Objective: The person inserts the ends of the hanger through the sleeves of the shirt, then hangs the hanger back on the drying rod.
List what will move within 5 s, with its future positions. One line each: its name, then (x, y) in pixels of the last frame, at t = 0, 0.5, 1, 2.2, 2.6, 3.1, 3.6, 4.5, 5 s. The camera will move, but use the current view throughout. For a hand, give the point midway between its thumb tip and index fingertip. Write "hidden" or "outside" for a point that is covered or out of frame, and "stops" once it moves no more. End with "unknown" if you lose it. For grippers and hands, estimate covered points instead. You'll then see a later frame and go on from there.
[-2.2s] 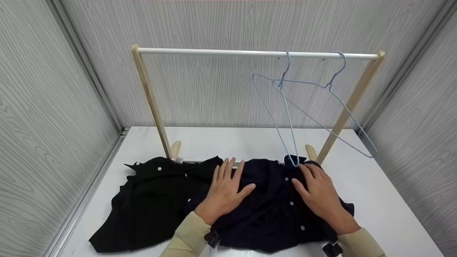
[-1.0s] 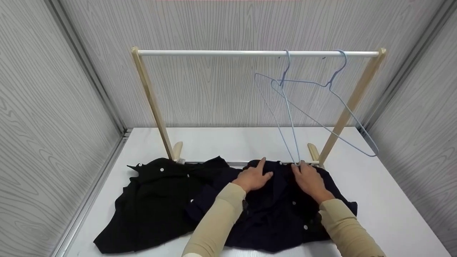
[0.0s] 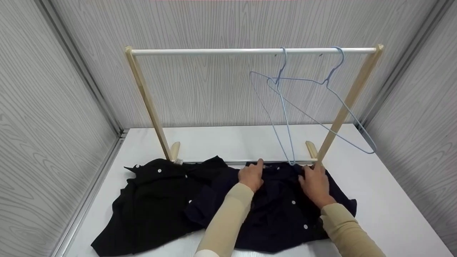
left hand: (258, 166) (256, 170) (250, 150) (232, 156) (230, 171) (232, 172) (233, 173) stops
right hand: (299, 168) (301, 162) (302, 163) (294, 157) (291, 167) (296, 155) (294, 119) (278, 114) (281, 114)

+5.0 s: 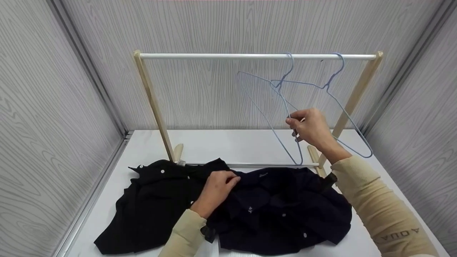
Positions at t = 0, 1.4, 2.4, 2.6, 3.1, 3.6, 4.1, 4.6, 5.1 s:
light blue wire hanger: (276, 101) (293, 110) (304, 156) (307, 161) (307, 178) (294, 181) (279, 179) (269, 178) (269, 177)
left hand: (237, 176) (233, 175) (229, 165) (228, 164) (229, 160) (236, 162) (253, 160) (263, 158) (269, 164)
right hand: (282, 118) (309, 131) (329, 169) (334, 174) (337, 184) (324, 187) (310, 183) (298, 182) (296, 179)

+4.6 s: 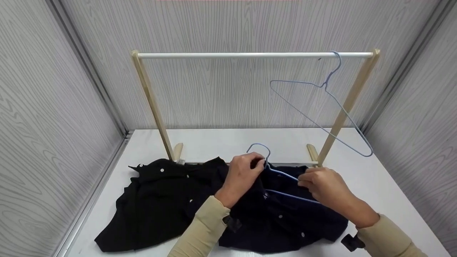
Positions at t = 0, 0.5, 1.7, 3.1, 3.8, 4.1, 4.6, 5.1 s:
light blue wire hanger: (268, 176) (267, 175) (255, 164) (257, 165) (255, 164) (255, 164) (258, 165) (272, 169)
left hand: (262, 156) (267, 162) (255, 153) (257, 154) (252, 151) (252, 151) (256, 154) (269, 161)
right hand: (296, 180) (294, 176) (335, 173) (299, 181) (320, 176) (327, 175) (332, 170) (317, 162)

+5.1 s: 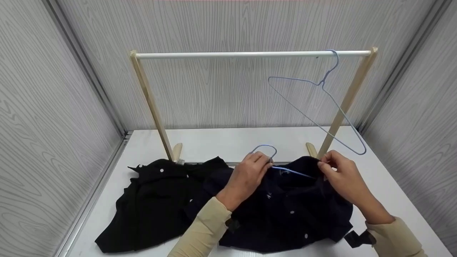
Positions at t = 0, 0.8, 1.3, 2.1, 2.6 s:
navy blue button-up shirt: (278, 206) (280, 206) (282, 204) (285, 194) hidden
light blue wire hanger: (271, 168) (282, 161) (287, 159) (302, 143) hidden
left hand: (268, 160) (279, 157) (278, 148) (259, 142) unknown
right hand: (316, 160) (291, 161) (298, 158) (313, 147) unknown

